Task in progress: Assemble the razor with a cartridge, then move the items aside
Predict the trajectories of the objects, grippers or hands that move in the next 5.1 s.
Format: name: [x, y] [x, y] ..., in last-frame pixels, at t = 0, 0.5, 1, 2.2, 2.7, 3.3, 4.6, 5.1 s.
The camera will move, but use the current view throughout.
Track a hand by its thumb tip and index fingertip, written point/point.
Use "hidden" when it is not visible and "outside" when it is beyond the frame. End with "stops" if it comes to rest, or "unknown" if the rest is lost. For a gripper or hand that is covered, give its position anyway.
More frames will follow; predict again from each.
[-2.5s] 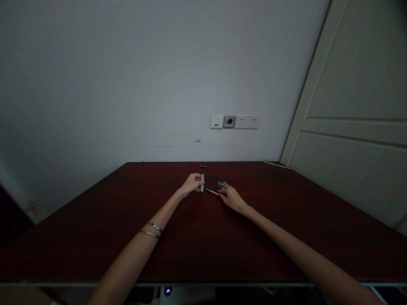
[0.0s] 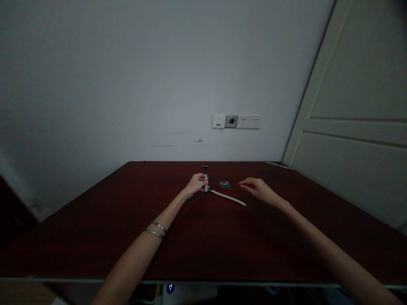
teal razor cartridge: hidden [223, 182] [221, 177] [216, 180] [216, 171] [216, 172] [216, 176] [215, 176]
left hand: [208, 183]/[208, 180] [209, 183]/[209, 180] [209, 182]/[209, 179] [210, 181]/[208, 178] [211, 185]/[210, 181] [211, 178]/[211, 174] [216, 179]/[211, 175] [215, 179]/[211, 177]
right hand: [242, 185]/[238, 187] [226, 184]/[224, 185] [223, 177]/[221, 176] [218, 178]/[218, 177] [220, 171]/[219, 169] [220, 173]/[219, 172] [218, 173]/[216, 172] [214, 182]/[211, 170]

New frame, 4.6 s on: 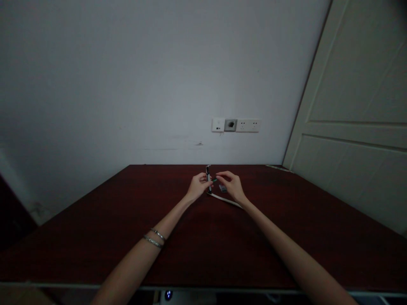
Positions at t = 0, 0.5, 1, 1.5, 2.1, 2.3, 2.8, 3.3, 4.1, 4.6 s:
gray and black razor handle: [209, 178] [209, 179] [209, 178] [210, 180] [214, 184] stops
teal razor cartridge: [215, 180] [214, 180] [216, 179] [221, 168] [215, 169] stops
left hand: [215, 182]/[211, 179] [215, 183]/[211, 180] [214, 182]/[211, 179] [217, 185]/[215, 180] [220, 193]/[216, 192] [219, 192]/[216, 191] [217, 190]/[214, 192] [217, 190]/[214, 193] [217, 188]/[216, 193] [215, 186]/[215, 189]
right hand: [217, 177]/[216, 175] [213, 185]/[211, 174] [214, 184]/[212, 173] [226, 169]/[219, 167] [219, 171]/[212, 165] [219, 171]/[212, 165] [219, 172]/[210, 166] [219, 172]/[210, 167] [218, 173]/[209, 168] [220, 169]/[210, 165]

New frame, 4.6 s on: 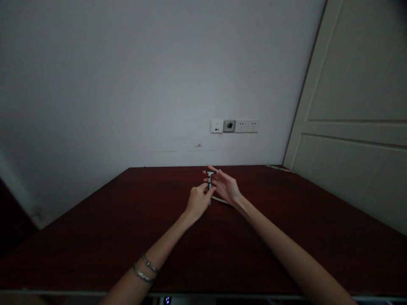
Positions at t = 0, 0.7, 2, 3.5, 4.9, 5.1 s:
gray and black razor handle: [210, 186] [193, 178] [209, 205] [208, 215] stops
teal razor cartridge: [212, 172] [194, 163] [205, 192] [201, 200] stops
gray razor cartridge: hidden [199, 192] [199, 193] [216, 181] [225, 187] [224, 188]
left hand: [214, 187]/[214, 191] [196, 173]/[194, 174] [200, 195]/[197, 192] [215, 184]/[221, 178] [222, 195]/[222, 184] [223, 196]/[222, 187]
right hand: [219, 171]/[209, 167] [206, 188]/[202, 188] [210, 214]/[215, 218] [217, 180]/[216, 179] [227, 186]/[226, 187] [226, 187]/[225, 189]

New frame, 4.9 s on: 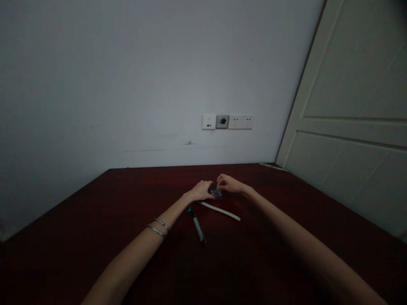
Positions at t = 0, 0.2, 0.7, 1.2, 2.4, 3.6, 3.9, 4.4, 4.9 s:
long white brush: [221, 210] [221, 210] [221, 210] [221, 210] [223, 211] [291, 197] [294, 202] [291, 197] [295, 202]
clear cartridge case: [217, 194] [217, 194] [217, 194] [216, 195] [270, 191] stops
left hand: [214, 199]/[214, 187] [215, 200]/[215, 189] [215, 200]/[215, 189] [210, 195]/[210, 182] [221, 213]/[222, 215] [197, 195]/[203, 194] [185, 205]/[195, 200] [185, 212]/[196, 204] [191, 214]/[199, 203]
right hand: [219, 189]/[218, 190] [219, 190]/[217, 192] [218, 192]/[217, 193] [219, 196]/[213, 186] [274, 195]/[263, 179] [293, 202]/[293, 207] [296, 206]/[299, 211] [288, 203]/[293, 210] [207, 227]/[213, 226]

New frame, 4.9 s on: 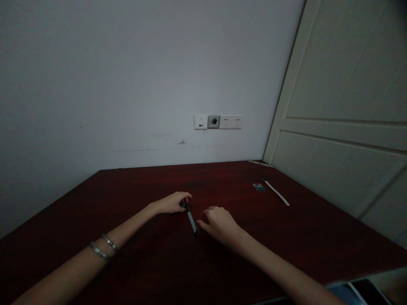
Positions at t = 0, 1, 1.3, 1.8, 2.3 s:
gray and black razor handle: [191, 220] [266, 182] [267, 185] stops
teal razor cartridge: [184, 203] [260, 172] [261, 177] stops
left hand: [185, 210]/[192, 200] [215, 184]/[216, 177] [218, 189]/[219, 183] [211, 188]/[214, 184] [208, 187]/[212, 184]
right hand: [200, 221]/[206, 219] [267, 188]/[267, 191] [269, 191]/[271, 194] stops

